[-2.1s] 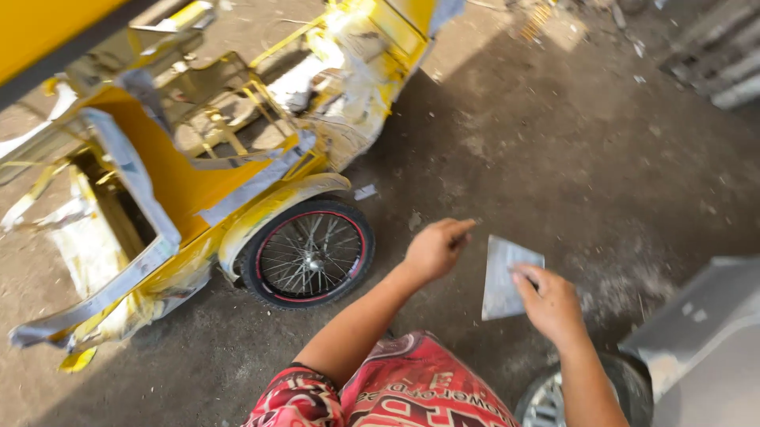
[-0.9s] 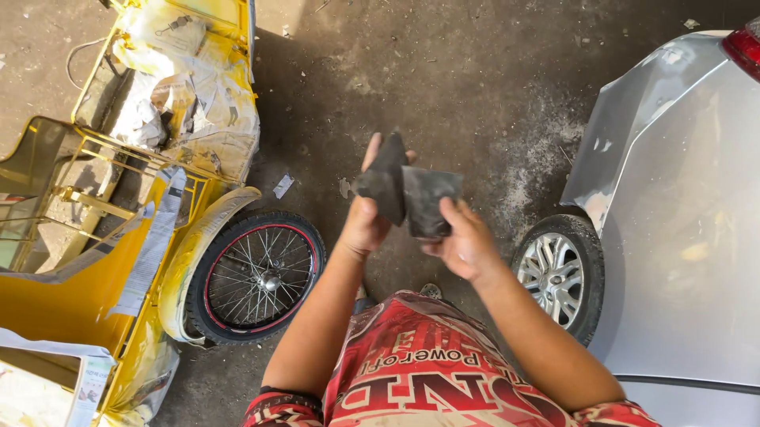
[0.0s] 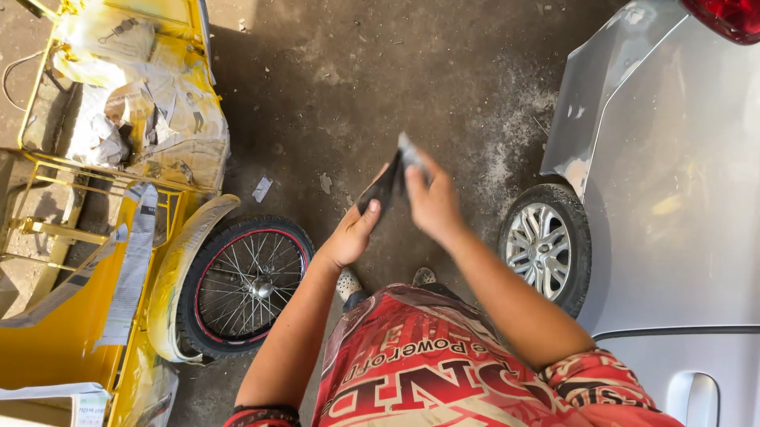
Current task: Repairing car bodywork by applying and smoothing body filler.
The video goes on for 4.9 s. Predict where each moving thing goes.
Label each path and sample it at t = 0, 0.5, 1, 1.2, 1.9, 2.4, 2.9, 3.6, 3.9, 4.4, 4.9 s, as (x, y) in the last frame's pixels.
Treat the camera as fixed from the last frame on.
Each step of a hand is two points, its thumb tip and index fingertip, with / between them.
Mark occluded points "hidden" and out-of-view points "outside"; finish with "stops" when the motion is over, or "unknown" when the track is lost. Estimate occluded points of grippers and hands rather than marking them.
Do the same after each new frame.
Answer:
large metal putty scraper: (382, 190) (363, 176) (359, 202) (372, 205) (469, 59) outside outside outside outside outside outside
small metal putty scraper: (411, 158) (355, 215) (411, 141) (417, 146) (490, 91) (571, 31) outside outside outside outside outside
left hand: (373, 203)/(380, 176) (374, 203)/(364, 159) (350, 222)/(352, 183) (361, 216)/(368, 179) (458, 55)/(454, 65) outside outside outside outside outside outside
right hand: (407, 176)/(402, 151) (360, 229)/(339, 199) (409, 149)/(407, 133) (425, 147)/(440, 122) (496, 57)/(498, 69) (568, 2)/(586, 15) outside outside outside outside outside

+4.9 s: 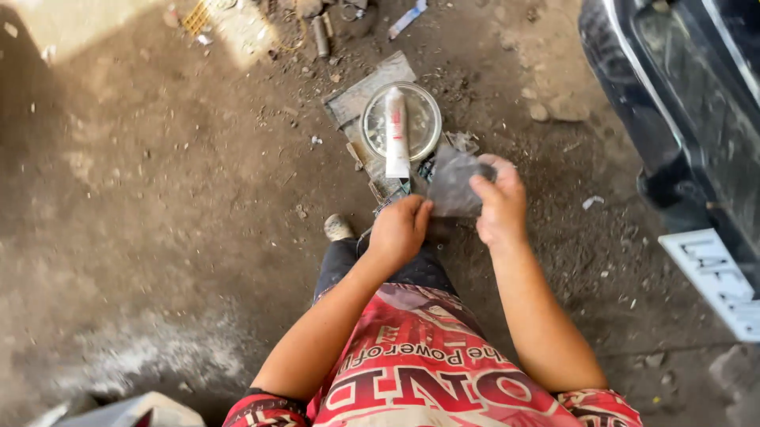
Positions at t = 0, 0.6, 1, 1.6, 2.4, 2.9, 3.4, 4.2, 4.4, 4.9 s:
large metal putty scraper: (416, 196) (321, 189) (380, 199) (408, 187) (407, 189) (405, 234) (425, 253) (430, 289) (429, 295) (388, 274)
small metal putty scraper: (457, 184) (419, 185) (444, 177) (455, 163) (452, 167) (499, 202) (466, 227) (483, 219) (480, 225) (508, 243)
round metal can lid: (401, 121) (401, 121) (401, 121) (409, 127) (403, 126) (427, 170) (430, 200) stops
white hardener tube: (397, 133) (395, 133) (416, 116) (413, 112) (412, 112) (459, 157) (433, 201) (447, 208) stops
left hand: (425, 208)/(419, 210) (299, 191)/(299, 188) (361, 166)/(362, 159) (386, 156)/(369, 153) (386, 160)/(372, 152) (385, 200)/(388, 190) (406, 230)/(404, 226) (417, 257)/(414, 260) (415, 263)/(411, 268) (376, 281)/(367, 272)
right hand: (468, 180)/(475, 160) (398, 146)/(415, 141) (416, 140)/(436, 123) (422, 128)/(432, 106) (420, 134)/(429, 111) (466, 173)/(469, 150) (446, 211)/(445, 192) (460, 213)/(453, 201) (458, 210)/(457, 197) (502, 237)/(495, 218)

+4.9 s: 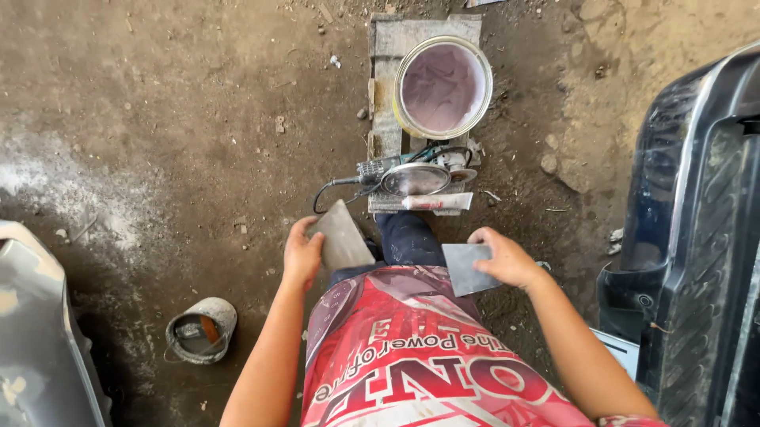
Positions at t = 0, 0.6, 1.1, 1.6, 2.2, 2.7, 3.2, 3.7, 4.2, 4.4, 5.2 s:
large metal putty scraper: (340, 237) (379, 119) (358, 87) (355, 98) (362, 87) (439, 101) (423, 121) (429, 114) (446, 156) (467, 217) (263, 229)
small metal putty scraper: (470, 268) (397, 153) (430, 89) (426, 89) (505, 87) (503, 111) (523, 107) (529, 137) (515, 149) (497, 136) (256, 170)
left hand: (324, 237)/(319, 224) (366, 134)/(371, 134) (383, 136)/(357, 101) (355, 117)/(344, 98) (335, 72)/(354, 67) (423, 69)/(437, 68) (405, 95)/(420, 86) (404, 98)/(424, 91) (422, 132)/(441, 121) (446, 181)/(464, 175) (233, 217)/(249, 207)
right hand: (469, 259)/(471, 239) (409, 143)/(407, 126) (431, 91)/(429, 83) (436, 93)/(429, 92) (514, 96)/(514, 80) (511, 149)/(504, 136) (503, 143)/(516, 132) (510, 162)/(518, 128) (510, 177)/(516, 143) (541, 148)/(512, 118) (430, 191)/(441, 172)

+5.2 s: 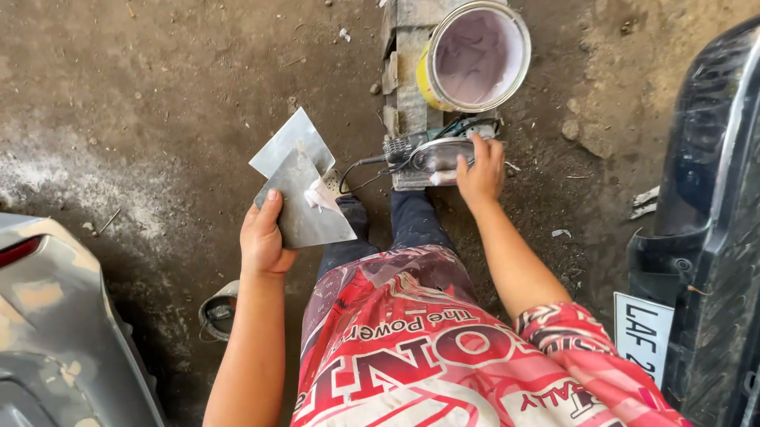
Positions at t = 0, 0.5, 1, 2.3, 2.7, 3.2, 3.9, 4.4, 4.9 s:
large metal putty scraper: (302, 204) (317, 196) (340, 194) (348, 205) (389, 194) (399, 206) (412, 195) (427, 189) (435, 190)
small metal putty scraper: (291, 145) (305, 137) (334, 137) (347, 148) (398, 133) (415, 140) (424, 119) (427, 106) (442, 110)
round metal can lid: (445, 154) (448, 136) (479, 52) stops
white hardener tube: (445, 178) (445, 178) (445, 178) (451, 198) (454, 238) (461, 250) (462, 263) (464, 256) (457, 254)
left hand: (273, 192)/(286, 182) (285, 186)/(298, 178) (312, 183)/(323, 177) (322, 188)/(334, 184) (369, 170)/(382, 169) (382, 177)/(396, 177) (393, 173)/(406, 175) (408, 173)/(419, 166) (423, 178)/(428, 171)
right hand: (460, 159)/(472, 139) (492, 132)/(498, 120) (510, 87)/(534, 81) (442, 207)/(459, 182) (469, 224)/(466, 185) (465, 247)/(468, 220) (465, 256)/(461, 247) (469, 248)/(467, 243) (462, 246)/(462, 242)

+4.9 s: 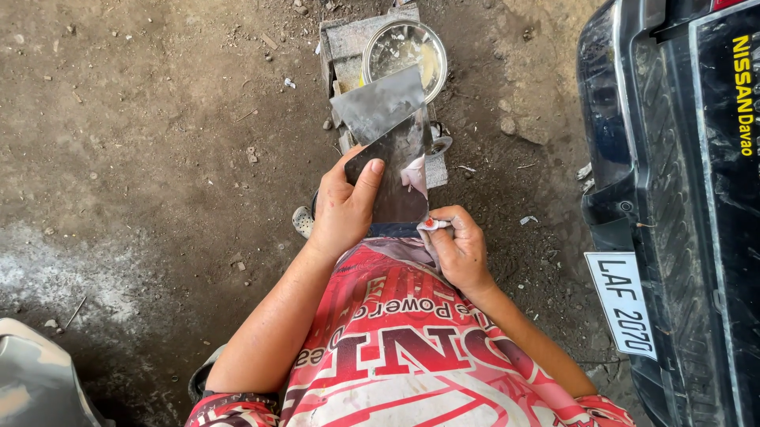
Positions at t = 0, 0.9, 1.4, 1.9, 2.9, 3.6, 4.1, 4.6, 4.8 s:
large metal putty scraper: (392, 172) (351, 182) (358, 233) (210, 301) (181, 351) (174, 353) (143, 382) (121, 372) (54, 390)
small metal putty scraper: (380, 103) (328, 134) (337, 170) (299, 271) (200, 353) (246, 339) (202, 372) (130, 410) (100, 349)
white hardener tube: (430, 237) (431, 96) (411, 70) stops
left hand: (378, 162)/(382, 159) (322, 174)/(331, 168) (323, 222)/(335, 210) (182, 319)/(193, 295) (161, 362)/(164, 339) (146, 367)/(151, 345) (157, 396)/(140, 382) (94, 386)/(100, 369) (32, 406)/(19, 389)
right hand: (431, 226)/(430, 222) (448, 59)/(442, 48) (382, 147)/(350, 148) (330, 276)/(296, 238) (230, 379)/(191, 374) (255, 352)/(223, 327) (225, 393)/(181, 389) (175, 426)/(128, 424) (144, 372)/(96, 362)

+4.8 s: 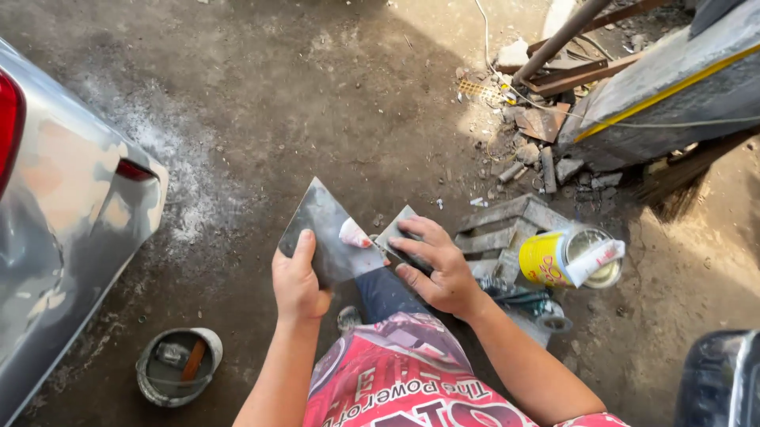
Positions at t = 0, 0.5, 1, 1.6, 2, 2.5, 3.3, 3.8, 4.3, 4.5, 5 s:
large metal putty scraper: (327, 235) (366, 109) (385, 51) outside outside outside outside outside outside outside outside
small metal putty scraper: (404, 237) (418, 111) (428, 37) outside outside outside outside outside outside outside outside
left hand: (311, 231)/(314, 217) (357, 107)/(360, 109) (379, 44)/(377, 48) outside outside outside outside outside outside outside outside
right hand: (399, 272)/(394, 242) (408, 150)/(404, 119) (417, 75)/(416, 43) outside outside outside outside outside outside outside outside

